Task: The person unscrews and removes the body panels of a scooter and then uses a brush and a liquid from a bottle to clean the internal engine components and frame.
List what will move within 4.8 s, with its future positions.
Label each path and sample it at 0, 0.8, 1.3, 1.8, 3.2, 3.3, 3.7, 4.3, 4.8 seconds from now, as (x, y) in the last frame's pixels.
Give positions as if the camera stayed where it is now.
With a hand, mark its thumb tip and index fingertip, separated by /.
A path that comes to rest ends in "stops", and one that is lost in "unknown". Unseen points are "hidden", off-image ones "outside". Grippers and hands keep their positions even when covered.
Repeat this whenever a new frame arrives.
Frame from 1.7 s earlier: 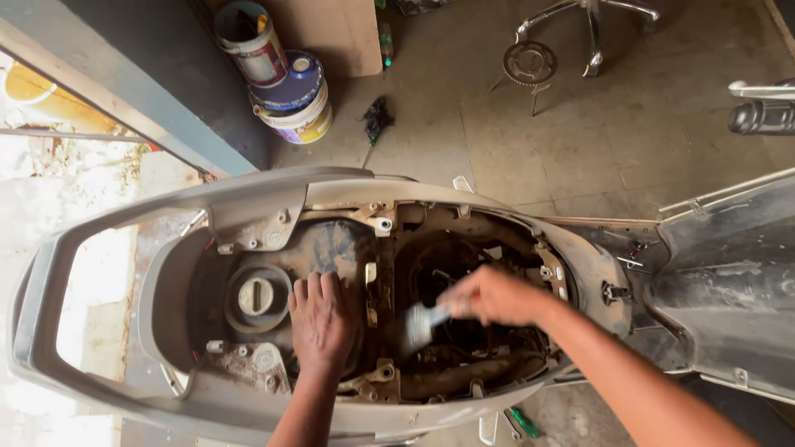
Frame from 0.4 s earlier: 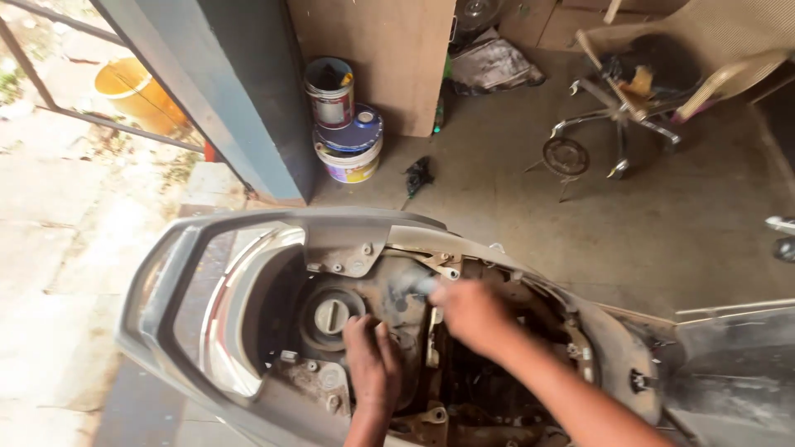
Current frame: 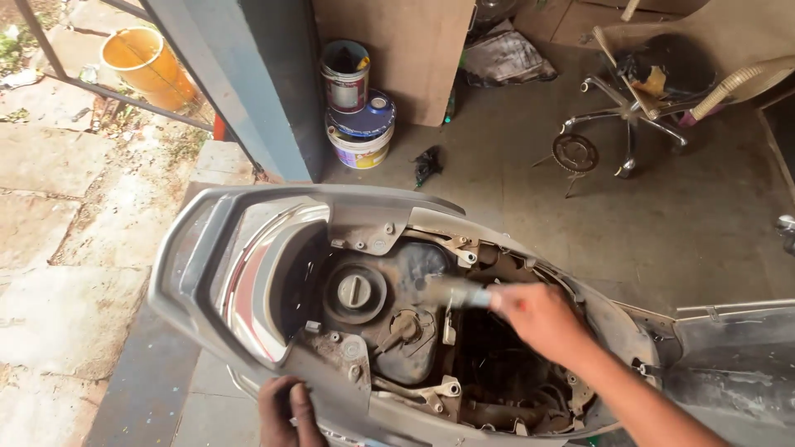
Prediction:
paintbrush with red handle: (470, 296) (416, 270) (541, 255) (521, 300) (546, 316) (515, 301) (508, 302) (481, 309) (462, 319)
left hand: (300, 385)/(297, 378) (311, 423)/(307, 419) (403, 311)/(390, 301) (456, 271)/(445, 248) (456, 269)/(449, 248) (455, 268)/(450, 247) (451, 268)/(445, 247) stops
right hand: (473, 323)/(467, 321) (430, 257)/(428, 259) (550, 260)/(548, 260) (547, 329)/(538, 322) (544, 325)/(536, 324) (530, 318)/(521, 317) (514, 311)/(508, 311) (477, 314)/(470, 322) (472, 325)/(469, 329)

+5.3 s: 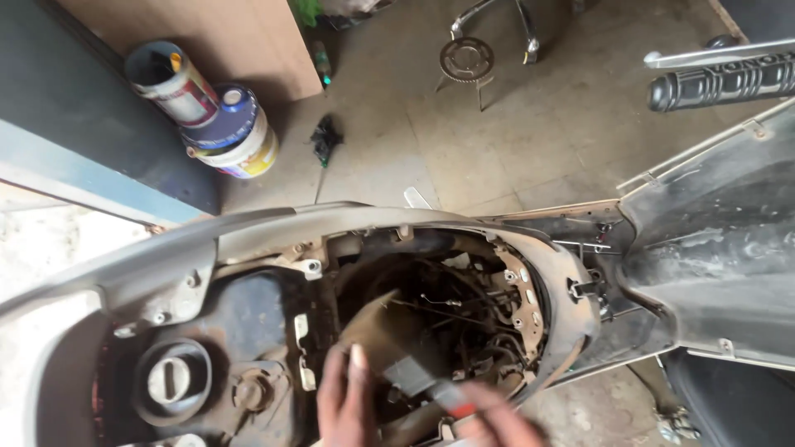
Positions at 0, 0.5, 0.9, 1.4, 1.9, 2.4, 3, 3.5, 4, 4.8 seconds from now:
paintbrush with red handle: (410, 376) (254, 372) (261, 362) (257, 365) (243, 358) stops
small bottle of amber liquid: hidden hidden hidden hidden hidden hidden hidden hidden (393, 299) (317, 380)
grey fuel hose: hidden hidden hidden (415, 261) (419, 255) (412, 257) (419, 265) (430, 267) (423, 270) (390, 281)
left hand: (351, 349)/(354, 339) (222, 339)/(234, 328) (265, 338)/(230, 348) (259, 338)/(228, 353) (371, 286)/(364, 311) (435, 289)/(432, 280) (438, 291)/(439, 284) (434, 300)/(433, 294) (409, 311)/(383, 287) (330, 403)/(297, 357)
right hand: (481, 406)/(483, 380) (405, 282)/(396, 308) (439, 272)/(446, 262) (440, 264)/(445, 256) (439, 261)/(444, 254) (435, 260)/(441, 251) (452, 268)/(458, 259) (463, 274)/(468, 267) (456, 281)/(462, 273) (433, 299)/(439, 293)

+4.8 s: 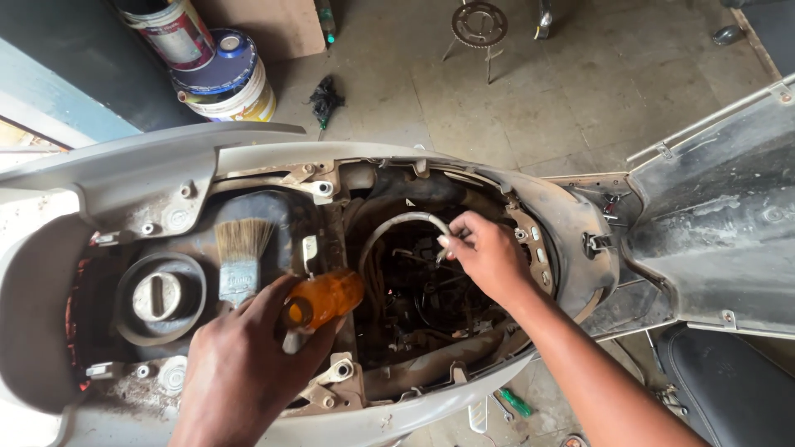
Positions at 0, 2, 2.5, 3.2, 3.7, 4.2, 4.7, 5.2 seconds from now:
small bottle of amber liquid: (323, 299) hidden hidden (337, 383) (535, 400) (703, 433) outside outside
grey fuel hose: (400, 219) (345, 221) (335, 214) (350, 206) stops
right hand: (445, 238)/(452, 234) (345, 229)/(352, 226) (337, 225)/(336, 210) (371, 384)/(360, 321) (541, 424)/(528, 366) outside/(692, 406) outside/(699, 417) outside/(664, 420)

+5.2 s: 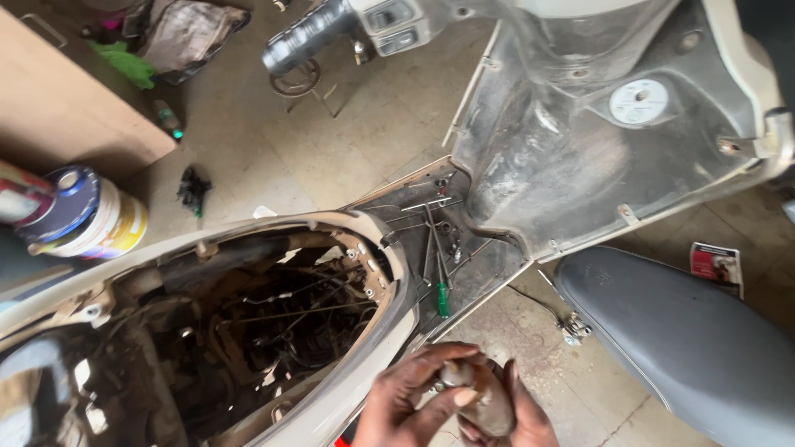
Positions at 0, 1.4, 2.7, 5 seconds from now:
small bottle of amber liquid: (482, 396) (503, 325) (388, 340) (495, 271)
left hand: (464, 387)/(470, 354) (496, 318)/(495, 288) (375, 353)/(375, 321) (272, 422)/(250, 409)
right hand: (499, 383)/(466, 371) (531, 322)/(492, 326) (446, 328)/(413, 321) (524, 274)/(489, 270)

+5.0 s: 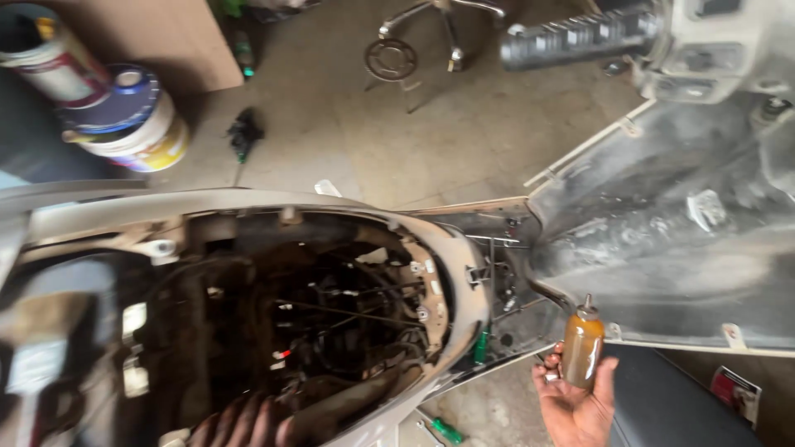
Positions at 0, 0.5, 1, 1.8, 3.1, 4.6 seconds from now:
paintbrush with red handle: (36, 368) (36, 368) (36, 368) (36, 368) (391, 276) (354, 289)
small bottle of amber liquid: (581, 345) (555, 327) (557, 327) (520, 323) stops
right hand: (615, 361)/(571, 340) (529, 323)/(559, 320) (528, 344)/(544, 329) (38, 440)/(33, 443) (380, 287)/(381, 282) (358, 293)/(361, 281)

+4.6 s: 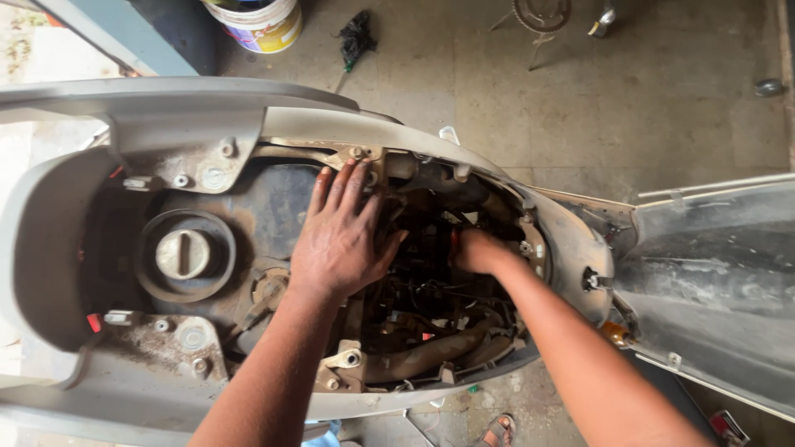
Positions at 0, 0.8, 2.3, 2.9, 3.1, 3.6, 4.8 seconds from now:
paintbrush with red handle: (453, 242) (464, 207) (452, 282) (453, 237) hidden hidden (442, 242)
right hand: (462, 250)/(466, 238) (461, 232)/(469, 236) (448, 285)/(440, 274) (457, 230)/(461, 228) (445, 225)/(449, 224) (449, 221)/(451, 226) (446, 236)/(450, 236)

